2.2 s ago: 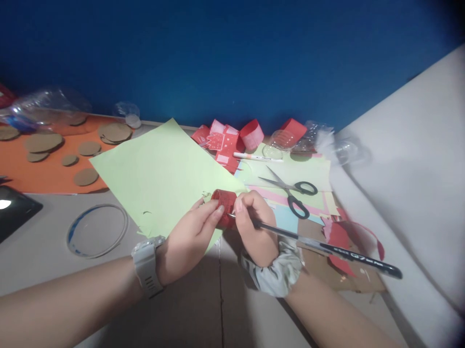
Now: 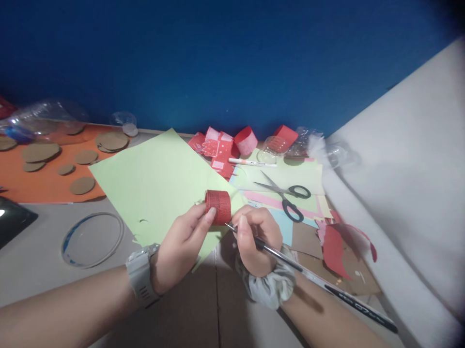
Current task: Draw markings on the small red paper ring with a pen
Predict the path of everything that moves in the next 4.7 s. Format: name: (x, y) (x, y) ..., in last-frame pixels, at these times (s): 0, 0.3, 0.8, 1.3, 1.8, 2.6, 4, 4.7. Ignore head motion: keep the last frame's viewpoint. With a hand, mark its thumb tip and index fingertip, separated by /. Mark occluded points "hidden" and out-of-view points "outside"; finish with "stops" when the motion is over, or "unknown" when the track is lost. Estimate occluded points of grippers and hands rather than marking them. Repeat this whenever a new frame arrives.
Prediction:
black ballpoint pen: (304, 272) (299, 240) (296, 237) (297, 238) (298, 240) (299, 241) (309, 268) (298, 238)
left hand: (216, 208)/(222, 220) (219, 213)/(225, 226) (219, 213)/(226, 225) (219, 214)/(227, 226) (219, 214)/(226, 227) (218, 214)/(224, 227) (220, 209)/(230, 213) (221, 212)/(227, 226)
right hand: (238, 221)/(240, 232) (234, 204)/(240, 220) (236, 199)/(241, 216) (236, 200)/(241, 217) (235, 201)/(241, 218) (234, 204)/(238, 218) (247, 214)/(247, 229) (234, 202)/(239, 217)

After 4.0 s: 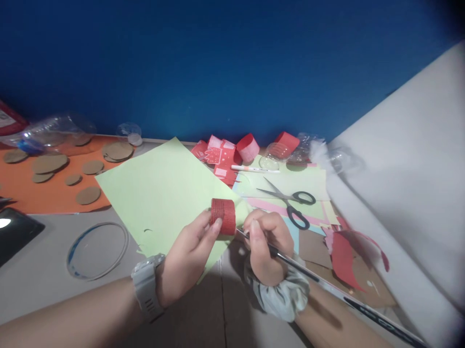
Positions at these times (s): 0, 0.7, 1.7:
black ballpoint pen: (320, 281) (306, 248) (306, 247)
left hand: (224, 218)/(234, 221) (226, 220)/(232, 234) (224, 221)/(232, 236)
right hand: (252, 223)/(253, 238) (239, 210)/(244, 226) (238, 213)/(244, 227)

